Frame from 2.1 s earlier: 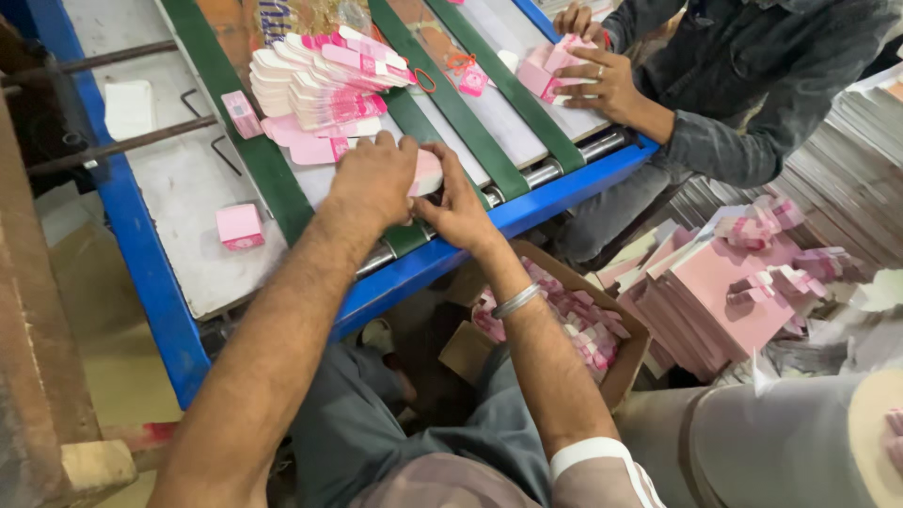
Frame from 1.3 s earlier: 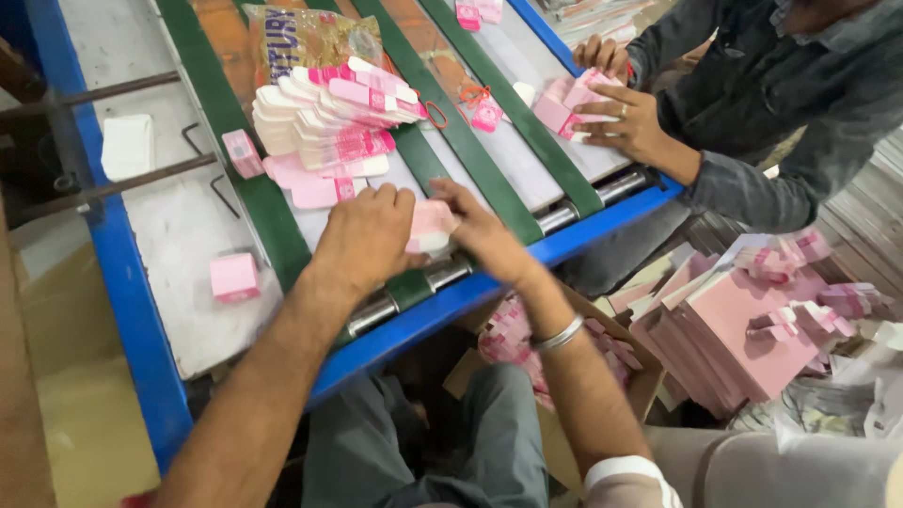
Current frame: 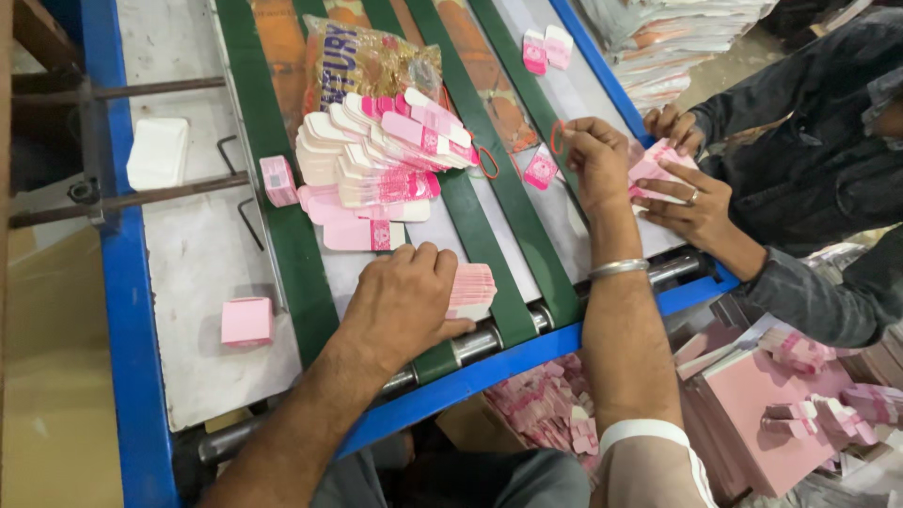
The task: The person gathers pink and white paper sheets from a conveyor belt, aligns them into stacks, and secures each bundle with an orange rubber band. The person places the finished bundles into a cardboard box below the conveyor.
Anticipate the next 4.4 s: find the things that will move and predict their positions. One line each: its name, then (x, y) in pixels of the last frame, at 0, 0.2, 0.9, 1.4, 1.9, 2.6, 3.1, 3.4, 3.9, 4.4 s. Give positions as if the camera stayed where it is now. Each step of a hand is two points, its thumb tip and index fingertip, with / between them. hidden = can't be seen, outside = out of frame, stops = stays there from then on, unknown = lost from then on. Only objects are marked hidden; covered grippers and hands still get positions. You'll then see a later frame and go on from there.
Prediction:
stack of pink and white paper sheets: (466, 289) (465, 286) (420, 417) outside outside outside (436, 480) (430, 480) outside outside
orange rubber band: (557, 137) (554, 128) (524, 428) outside outside outside outside outside outside outside
left hand: (466, 331)/(440, 275) (461, 322)/(440, 272) (392, 430)/(409, 334) outside/(478, 479) outside outside (405, 474)/(428, 418) (370, 459)/(430, 414) outside outside
right hand: (572, 127)/(570, 128) (567, 125)/(566, 127) (541, 408)/(535, 402) (503, 503)/(497, 501) outside outside outside outside outside outside

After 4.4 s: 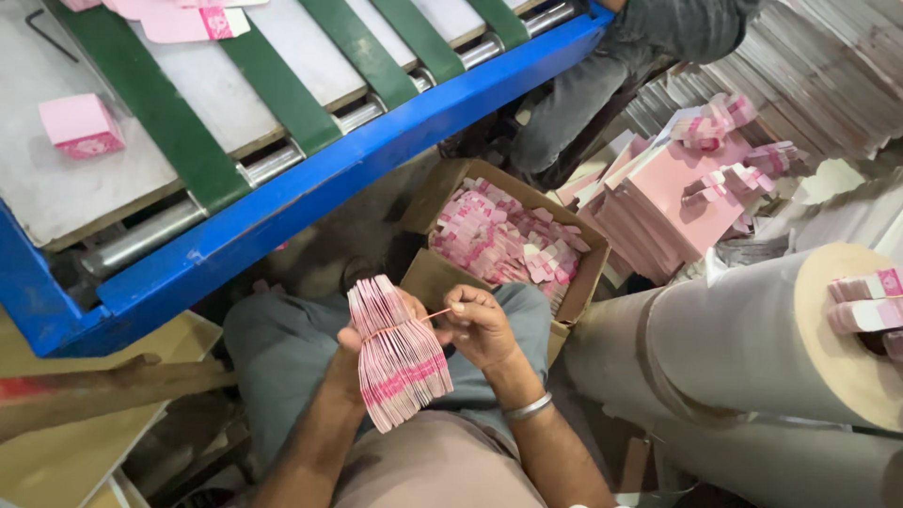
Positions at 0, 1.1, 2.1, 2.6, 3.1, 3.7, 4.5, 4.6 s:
stack of pink and white paper sheets: (397, 350) (374, 270) (362, 349) (399, 360) (426, 352) (428, 338) (425, 277) (425, 272)
orange rubber band: (416, 320) (414, 313) (436, 338) (445, 331) (462, 315) (441, 344) (428, 322) (428, 322)
left hand: (343, 342)/(412, 315) (319, 247)/(373, 229) (290, 321)/(384, 309) (361, 334)/(415, 328) (431, 347)/(430, 320) (441, 329)/(432, 306) (441, 276)/(411, 256) (443, 269)/(412, 248)
right hand: (457, 303)/(453, 305) (411, 356)/(405, 331) (464, 331)/(464, 338) (511, 332)/(453, 311) (482, 314)/(470, 313) (468, 409)/(447, 353) (415, 379)/(430, 324) (416, 379)/(428, 327)

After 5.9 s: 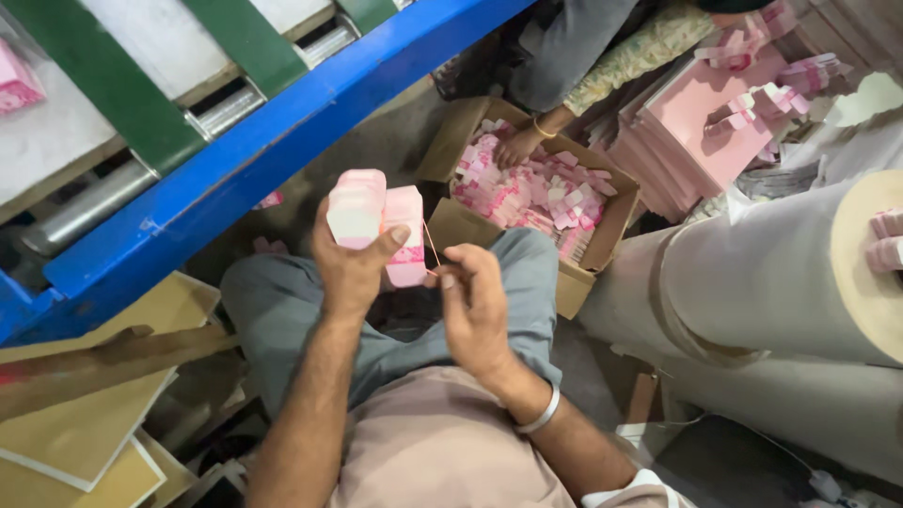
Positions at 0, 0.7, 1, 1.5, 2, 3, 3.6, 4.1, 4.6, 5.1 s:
stack of pink and white paper sheets: (378, 226) (428, 249) (429, 252) (412, 234) (431, 240) (409, 216) (399, 241) (389, 252) outside outside
orange rubber band: (430, 246) hidden hidden hidden hidden (423, 281) hidden hidden outside hidden
left hand: (405, 228)/(365, 190) (465, 266)/(419, 220) (462, 263)/(420, 219) (442, 231)/(391, 202) (463, 245)/(405, 209) (439, 215)/(387, 195) (377, 227)/(377, 201) (342, 241)/(384, 216) (32, 66)/outside (184, 61)/outside
right hand: (446, 278)/(450, 252) (424, 265)/(412, 255) (423, 278)/(411, 268) (449, 301)/(450, 293) (448, 307)/(455, 298) (426, 319)/(439, 296) (445, 303)/(459, 263) (380, 282)/(420, 211) (201, 30)/outside (203, 6)/outside

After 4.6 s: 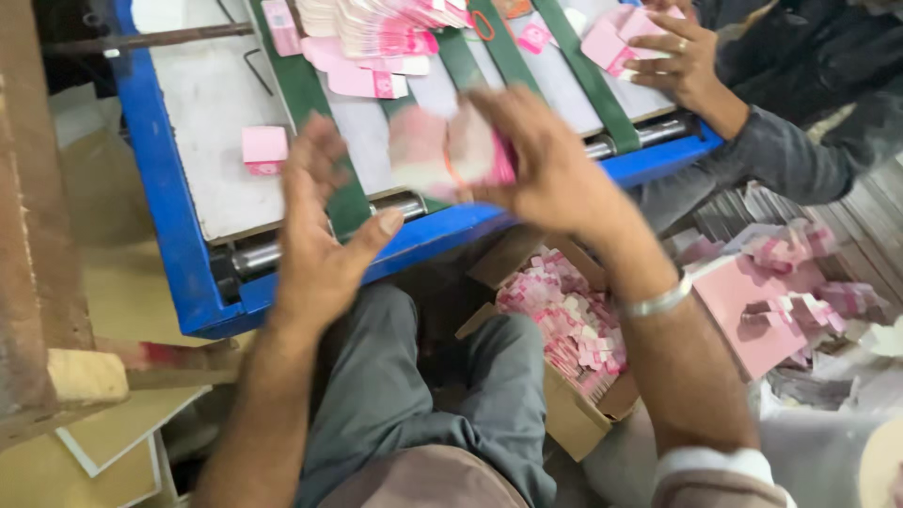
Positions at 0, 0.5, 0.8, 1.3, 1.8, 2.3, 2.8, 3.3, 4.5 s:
stack of pink and white paper sheets: (449, 152) (426, 120) (432, 123) (434, 125) (433, 123) (412, 124) (423, 126) (423, 121) (412, 130)
left hand: (396, 220)/(318, 126) (405, 180)/(372, 87) (406, 180)/(373, 86) (419, 181)/(383, 88) (416, 170)/(393, 93) (410, 171)/(391, 109) (409, 168)/(390, 106) (400, 163)/(408, 118) (402, 165)/(392, 116)
right hand: (467, 199)/(473, 99) (446, 162)/(447, 35) (466, 156)/(473, 77) (439, 159)/(475, 80) (433, 150)/(458, 98) (397, 148)/(411, 80) (407, 141)/(427, 92) (418, 126)/(433, 83) (407, 139)/(423, 88)

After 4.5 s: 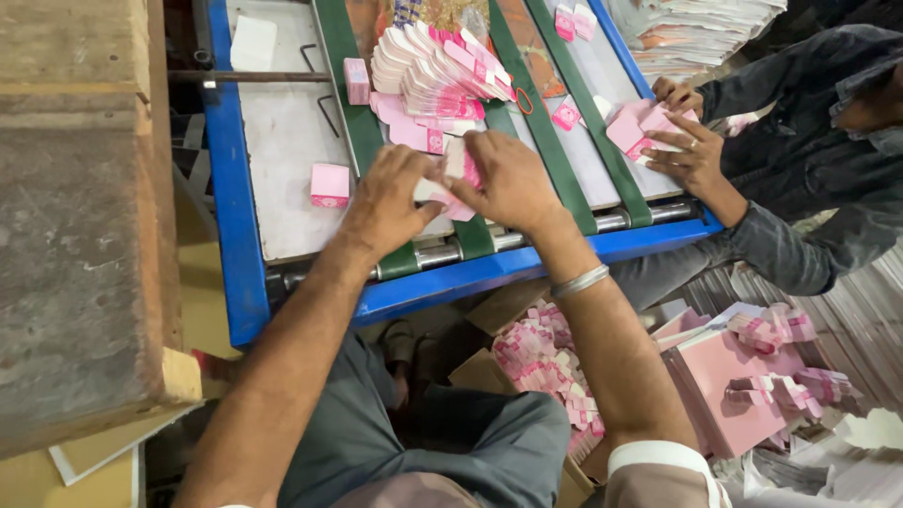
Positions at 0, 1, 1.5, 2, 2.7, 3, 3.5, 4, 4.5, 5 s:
stack of pink and white paper sheets: (456, 176) (448, 176) (447, 176) (460, 174) (460, 167) (463, 176) (457, 182) (456, 178) (462, 173) (478, 188)
left hand: (442, 207)/(440, 163) (442, 220)/(432, 152) (434, 210)/(431, 144) (452, 226)/(420, 130) (448, 207)/(428, 140) (457, 218)/(441, 152) (462, 236)/(430, 174) (463, 214)/(448, 171) (458, 222)/(441, 166) (476, 229)/(467, 165)
right hand: (451, 184)/(470, 140) (434, 203)/(460, 147) (434, 216)/(456, 137) (534, 155)/(496, 123) (524, 147)/(490, 145) (535, 146)/(489, 156) (527, 125)/(483, 158) (517, 143)/(492, 152) (528, 136)/(497, 150) (507, 163)/(508, 165)

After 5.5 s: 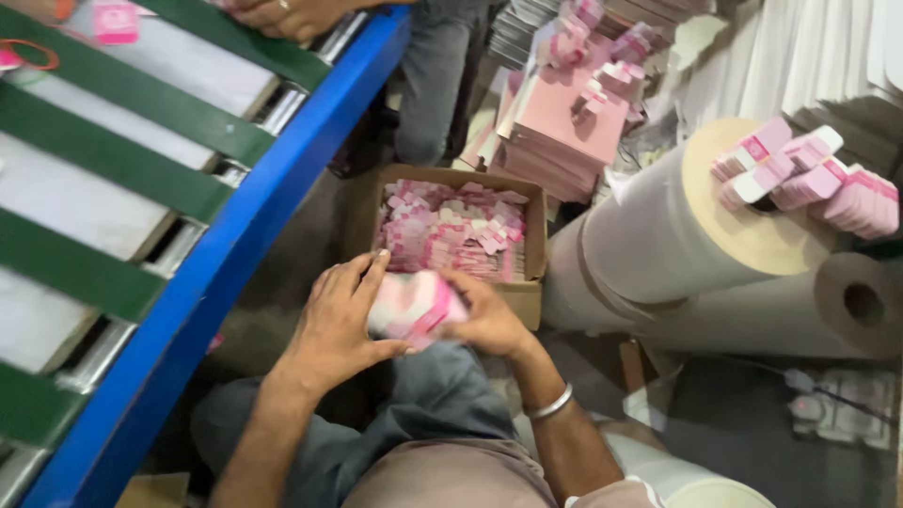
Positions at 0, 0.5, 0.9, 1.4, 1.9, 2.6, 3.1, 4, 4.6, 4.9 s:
stack of pink and white paper sheets: (415, 308) (535, 239) (583, 183) (652, 105) (652, 105) (652, 105) (652, 105) (652, 105) (652, 105) hidden
left hand: (409, 348)/(385, 254) (333, 400)/(288, 370) (328, 397)/(277, 375) (281, 405)/(230, 408) outside (28, 400)/outside outside outside outside outside
right hand: (438, 331)/(437, 273) (550, 212)/(551, 214) (592, 101)/(601, 97) (477, 288)/(476, 288) (483, 304)/(478, 305) (259, 279)/(246, 246) outside outside outside outside

